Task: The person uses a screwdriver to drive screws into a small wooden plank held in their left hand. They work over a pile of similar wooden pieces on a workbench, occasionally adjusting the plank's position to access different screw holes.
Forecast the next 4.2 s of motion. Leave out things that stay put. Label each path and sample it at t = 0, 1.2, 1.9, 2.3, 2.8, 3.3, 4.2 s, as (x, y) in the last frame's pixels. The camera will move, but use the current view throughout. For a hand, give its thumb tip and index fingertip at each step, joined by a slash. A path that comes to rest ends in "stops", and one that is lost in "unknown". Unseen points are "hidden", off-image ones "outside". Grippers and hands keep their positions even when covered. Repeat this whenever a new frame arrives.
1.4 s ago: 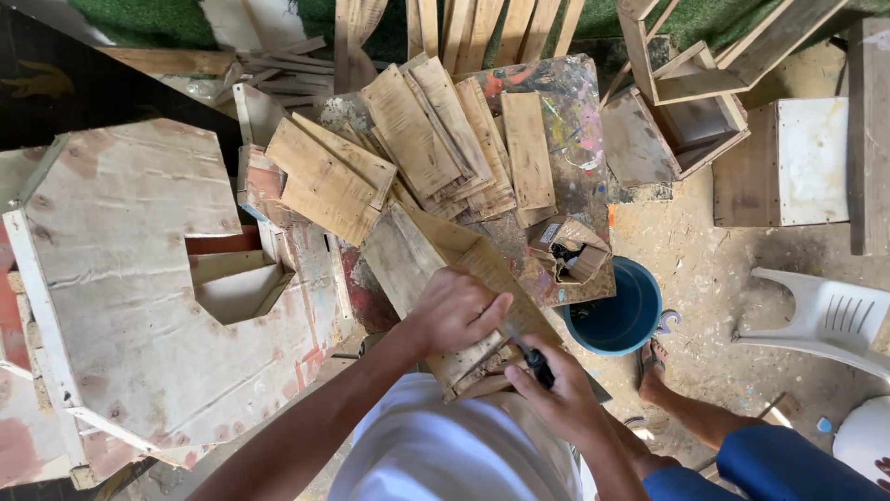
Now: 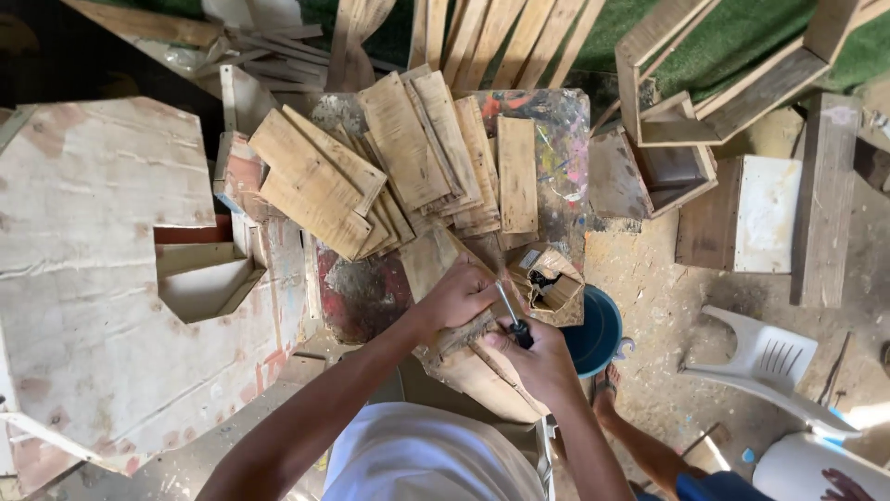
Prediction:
small wooden plank box: (466, 327) (491, 332) (498, 324) stops
black-handled screwdriver: (517, 326) (512, 281) (510, 264) (514, 264) (514, 265) (505, 251) (512, 248)
left hand: (504, 288)/(482, 308) (472, 254)/(463, 228) (479, 250)/(472, 224) (481, 249)/(474, 224) (475, 251)/(472, 225) (478, 251)/(476, 224) (482, 253)/(478, 225)
right hand: (486, 338)/(493, 337) (513, 289)/(512, 265) (517, 280)/(517, 264) (522, 281)/(521, 264) (521, 284)/(518, 265) (533, 272)/(517, 247) (513, 261)/(536, 246)

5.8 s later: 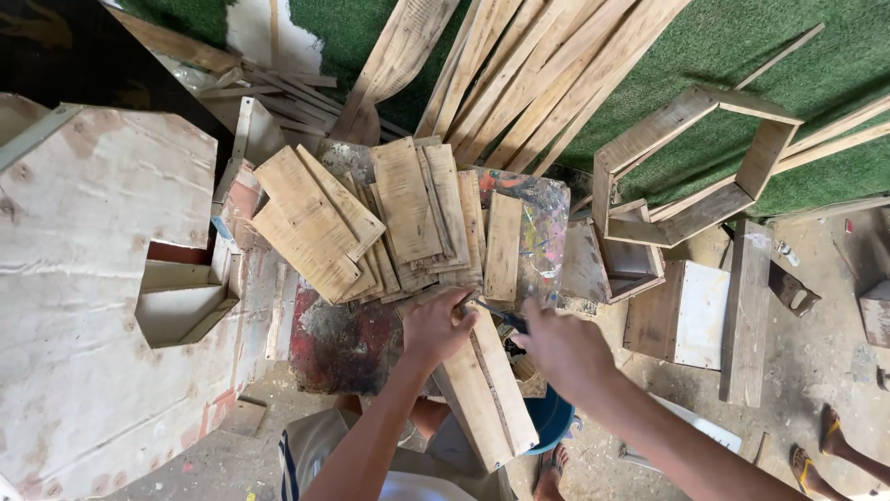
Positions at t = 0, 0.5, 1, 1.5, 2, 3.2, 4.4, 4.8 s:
black-handled screwdriver: (510, 319) (508, 311) (501, 312) (486, 303) (484, 311) (508, 330) (506, 376) (499, 376)
right hand: (516, 334)/(535, 327) (514, 309)/(527, 331) (509, 324)/(510, 327) (503, 319)/(502, 315) (509, 327)/(508, 321) (509, 331)/(510, 337) (505, 384)/(504, 372) (498, 385)/(499, 371)

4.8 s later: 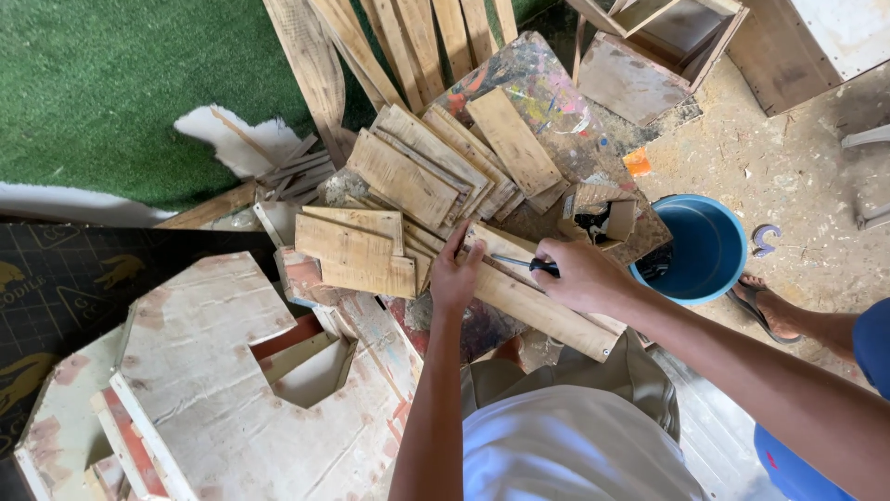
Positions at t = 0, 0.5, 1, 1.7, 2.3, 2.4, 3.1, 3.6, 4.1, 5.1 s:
small wooden plank box: (538, 295) (543, 288) (546, 275) stops
black-handled screwdriver: (538, 266) (518, 238) (500, 207) (494, 200) (477, 212) (474, 200) (482, 203) (482, 203) (484, 198) (476, 207)
left hand: (481, 239)/(467, 217) (490, 231)/(475, 211) (491, 226)/(477, 204) (493, 226)/(479, 204) (493, 226)/(481, 205) (492, 223)/(479, 204) (492, 228)/(479, 206) stops
right hand: (539, 274)/(539, 261) (526, 246)/(521, 232) (510, 209)/(501, 204) (496, 191)/(499, 193) (497, 214)/(501, 207) (480, 212)/(492, 193) (508, 196)/(498, 202) (506, 193)/(500, 188) (501, 196)/(497, 179) (488, 206)/(490, 197)

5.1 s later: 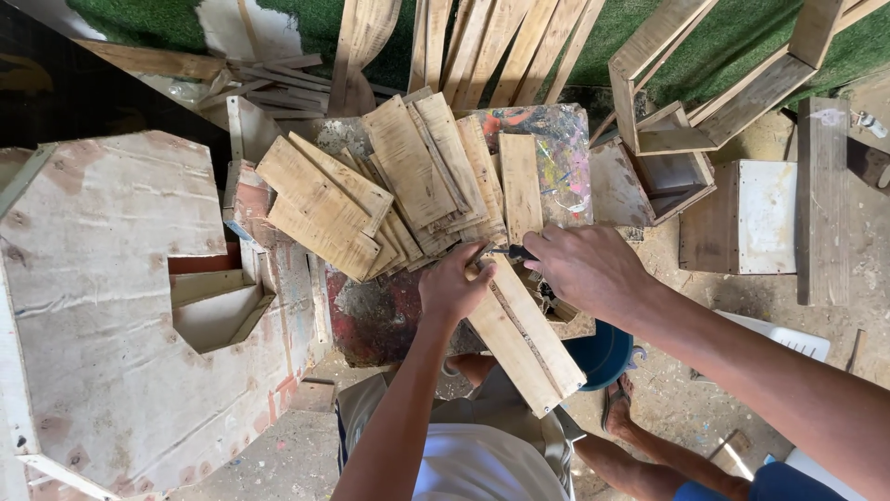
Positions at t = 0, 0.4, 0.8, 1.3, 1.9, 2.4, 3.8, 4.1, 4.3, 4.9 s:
black-handled screwdriver: (516, 252) (517, 253) (507, 260) (521, 238) (489, 247) (509, 246) (509, 246) (514, 259) (498, 249) (501, 258)
right hand: (531, 259)/(532, 249) (536, 262)/(531, 253) (554, 273)/(524, 274) (534, 250)/(537, 252) (521, 263)/(521, 263) (546, 255)/(539, 247) (522, 253)/(529, 260) (523, 284)/(511, 244) (531, 260)/(524, 255) (532, 274)/(528, 269)

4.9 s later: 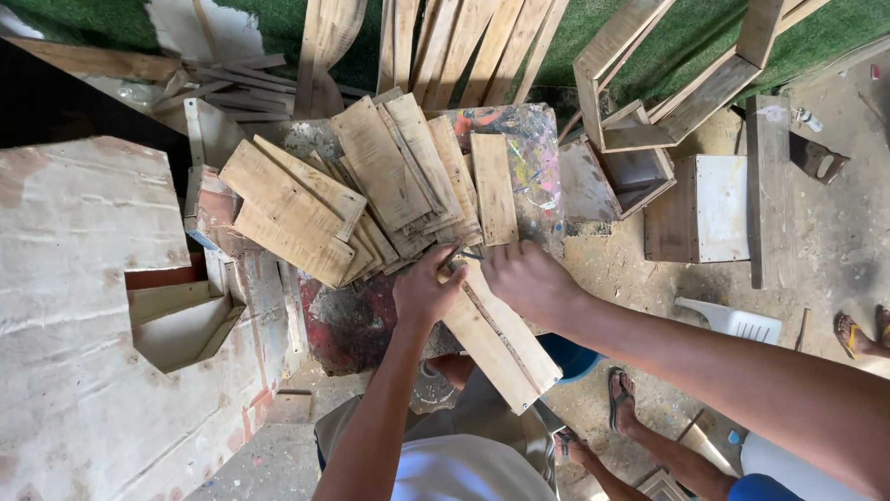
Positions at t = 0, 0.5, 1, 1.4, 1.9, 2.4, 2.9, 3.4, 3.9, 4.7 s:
small wooden plank box: (496, 334) (497, 329) (497, 338) (492, 331) (467, 307) (650, 426) (718, 436) (722, 427) (665, 382) (500, 337)
black-handled screwdriver: (477, 256) (488, 247) (464, 251) (575, 250) (599, 463) (669, 477) (691, 483) (618, 463) (547, 468) (554, 336)
left hand: (468, 268)/(460, 246) (467, 265)/(459, 242) (463, 269)/(456, 247) (485, 301)/(494, 246) (507, 374)/(494, 326) (602, 438)/(563, 379) (626, 455)/(564, 389) (615, 468)/(543, 409) (613, 415)/(578, 388) (509, 301)/(474, 286)
right hand: (508, 271)/(504, 267) (495, 272)/(509, 260) (489, 261)/(486, 263) (550, 267)/(563, 273) (578, 459)/(585, 477) (641, 469)/(644, 471) (668, 469)/(664, 479) (600, 458)/(596, 467) (531, 480)/(544, 446) (540, 346)/(528, 345)

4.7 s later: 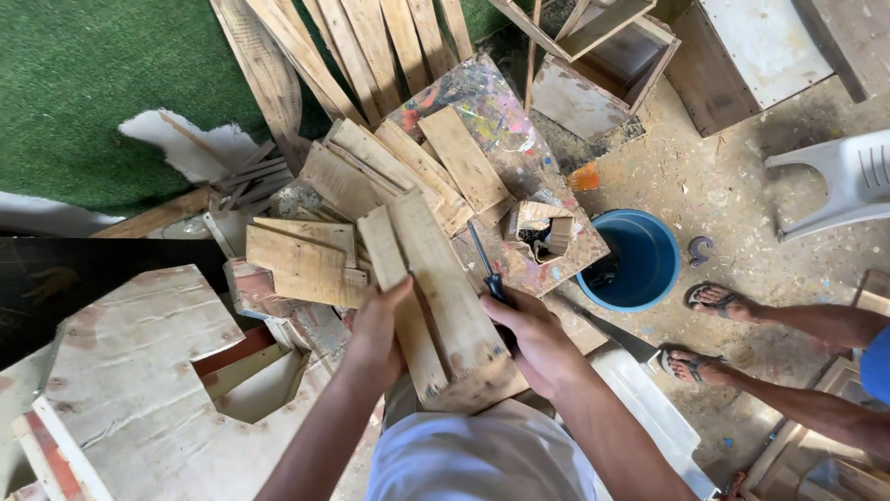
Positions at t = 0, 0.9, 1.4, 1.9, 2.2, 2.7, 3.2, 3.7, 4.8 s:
small wooden plank box: (438, 306) (479, 250) (465, 295) (453, 288) (420, 299) (442, 332) (443, 310) stops
black-handled screwdriver: (494, 284) (560, 186) (539, 180) (531, 170) (498, 213) (502, 232) (544, 294) (540, 291) (534, 256)
left hand: (417, 274)/(406, 270) (471, 325)/(431, 234) (453, 323)/(397, 252) (427, 335)/(371, 256) (469, 407)/(418, 326) (475, 314)/(441, 312) (475, 278)/(436, 279) (476, 278)/(438, 280) (484, 278)/(445, 279)
right hand: (479, 299)/(476, 302) (554, 200)/(532, 198) (526, 191)/(513, 201) (520, 184)/(504, 191) (482, 229)/(480, 238) (491, 246)/(491, 241) (548, 304)/(548, 289) (544, 305)/(542, 285) (568, 276)/(547, 263)

